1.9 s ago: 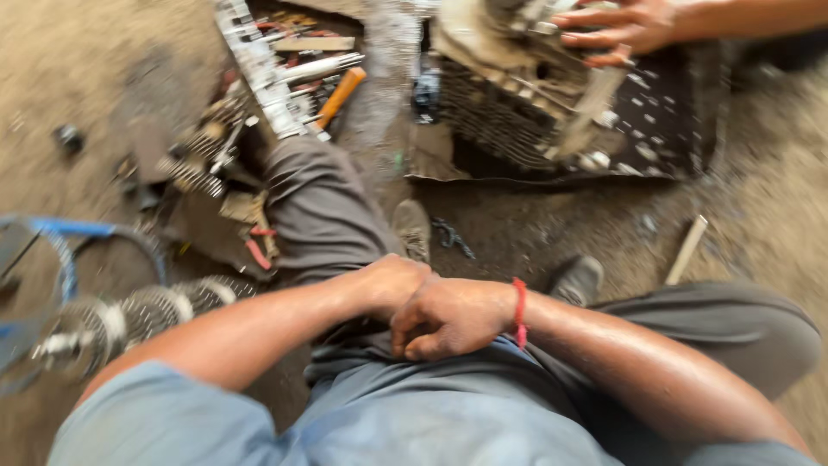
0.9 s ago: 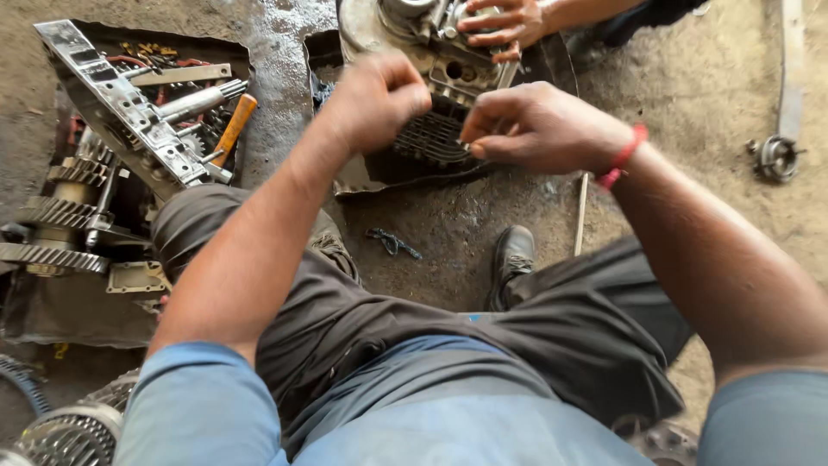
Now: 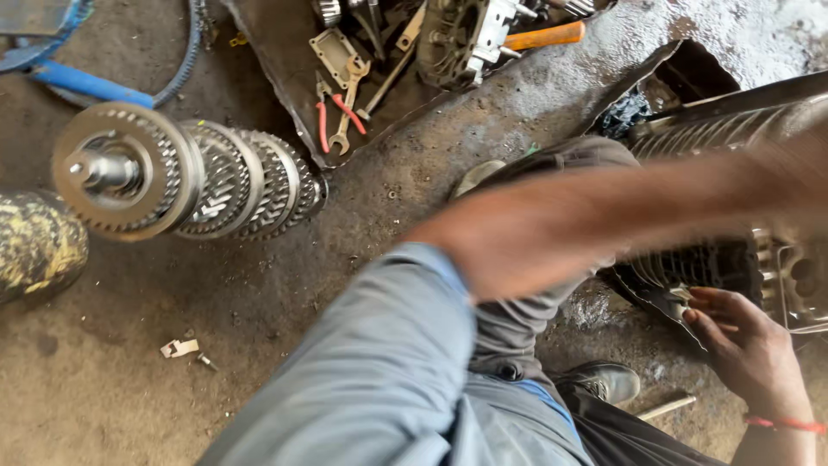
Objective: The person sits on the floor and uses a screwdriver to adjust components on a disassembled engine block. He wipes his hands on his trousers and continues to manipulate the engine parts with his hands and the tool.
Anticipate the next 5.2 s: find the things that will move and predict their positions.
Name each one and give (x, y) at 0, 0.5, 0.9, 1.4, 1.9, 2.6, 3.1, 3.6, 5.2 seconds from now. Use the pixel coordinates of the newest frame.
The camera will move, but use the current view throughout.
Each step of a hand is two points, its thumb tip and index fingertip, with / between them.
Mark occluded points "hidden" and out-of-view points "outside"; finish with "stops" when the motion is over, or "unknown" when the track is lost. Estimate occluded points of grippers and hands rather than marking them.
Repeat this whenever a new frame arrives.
red-handled pliers: (331, 111) (325, 105) (326, 106) outside outside (803, 200) (801, 188) outside hidden
left hand: outside/(815, 126) (368, 102)/(357, 95) (332, 74)/(329, 64) (812, 269)/outside (804, 247)/(797, 242) (728, 223)/(723, 197) (693, 271)/(692, 252) (661, 347)/(664, 317) (668, 293)/(685, 267)
right hand: (695, 315)/(701, 294) (687, 361)/(691, 344) (688, 366)/(692, 348) outside (767, 337)/(806, 297) (786, 230)/(819, 203) (769, 209)/(807, 178) (811, 195)/(823, 178) unknown

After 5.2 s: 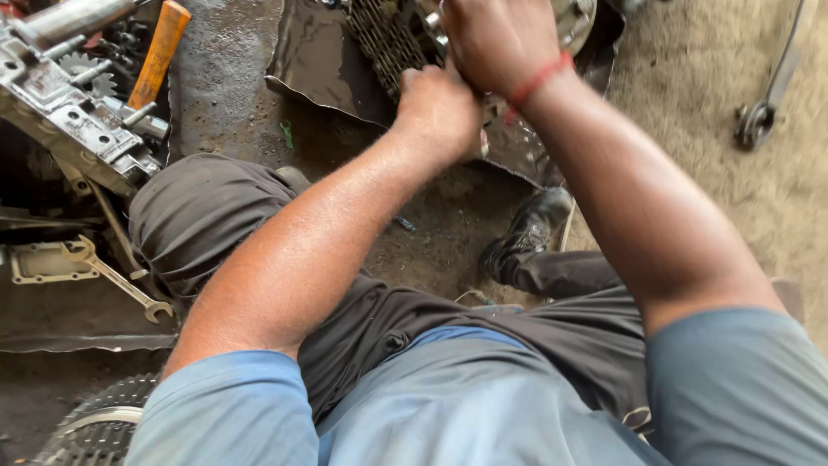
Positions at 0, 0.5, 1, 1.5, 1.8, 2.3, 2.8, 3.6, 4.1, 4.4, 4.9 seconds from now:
left hand: (467, 139)/(457, 105) (476, 139)/(459, 102) (477, 137)/(459, 100) (480, 141)/(457, 101) (484, 143)/(457, 104) (490, 150)/(462, 102) (491, 148)/(458, 107) (492, 144)/(466, 102) (484, 136)/(472, 83) (482, 137)/(478, 79) (481, 140)/(472, 95)

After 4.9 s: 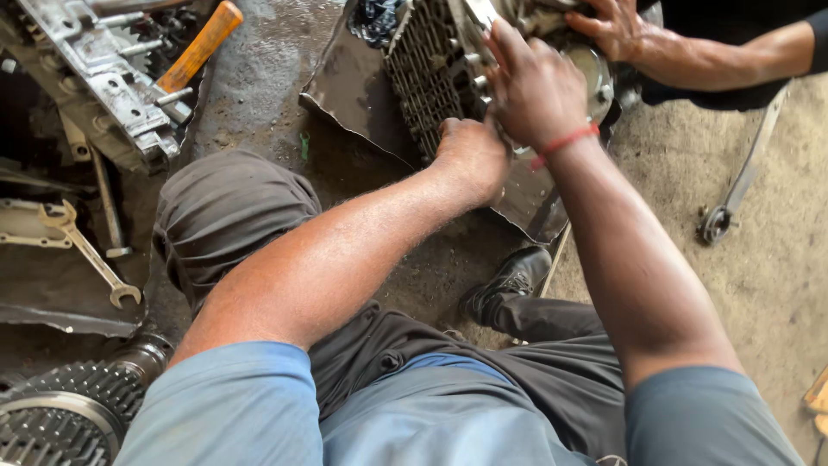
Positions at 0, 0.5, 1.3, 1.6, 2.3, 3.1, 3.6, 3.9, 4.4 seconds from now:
red-handled pliers: (489, 25) (471, 28) outside outside outside outside outside outside outside
left hand: (484, 185)/(482, 143) (484, 190)/(480, 157) outside outside outside outside outside outside outside
right hand: (488, 64)/(490, 14) (481, 69)/(480, 19) (512, 242)/(504, 190) (544, 275)/(535, 216) (562, 296)/(553, 232) (557, 295)/(551, 232) (541, 185)/(575, 113) (504, 144)/(543, 78) (504, 149)/(546, 80)

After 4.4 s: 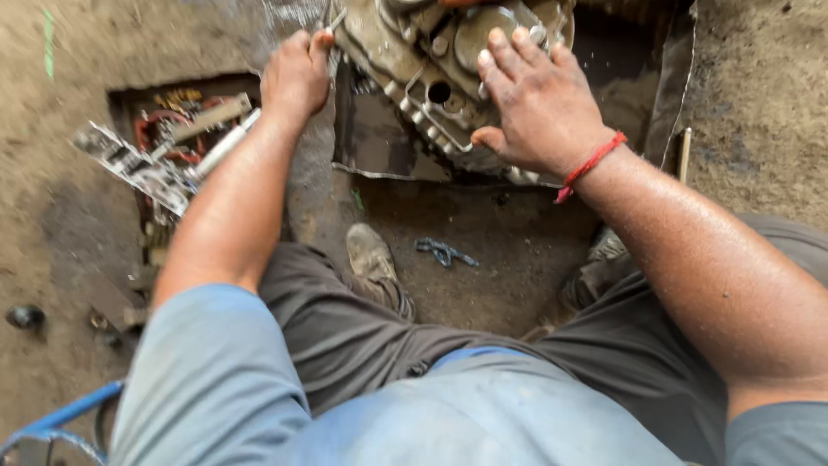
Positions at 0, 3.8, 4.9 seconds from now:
red-handled pliers: (329, 31) hidden (472, 168)
left hand: (336, 40)/(326, 63) (357, 61)/(358, 64) (451, 121)/(482, 139)
right hand: (477, 139)/(485, 50) (476, 132)/(496, 46) (520, 217)/(507, 158)

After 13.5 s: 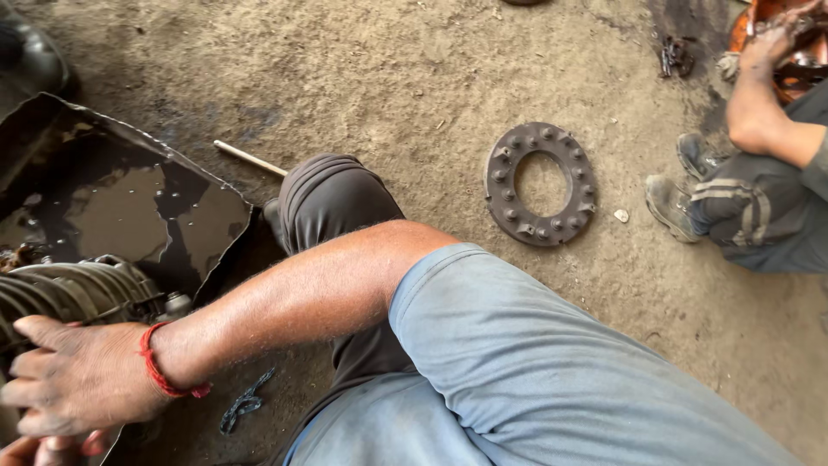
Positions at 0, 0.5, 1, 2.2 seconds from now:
red-handled pliers: hidden hidden (30, 404) (59, 287)
left hand: (84, 372)/(76, 373) (88, 376)/(82, 380) (55, 411)/(49, 417) (104, 436)/(24, 436)

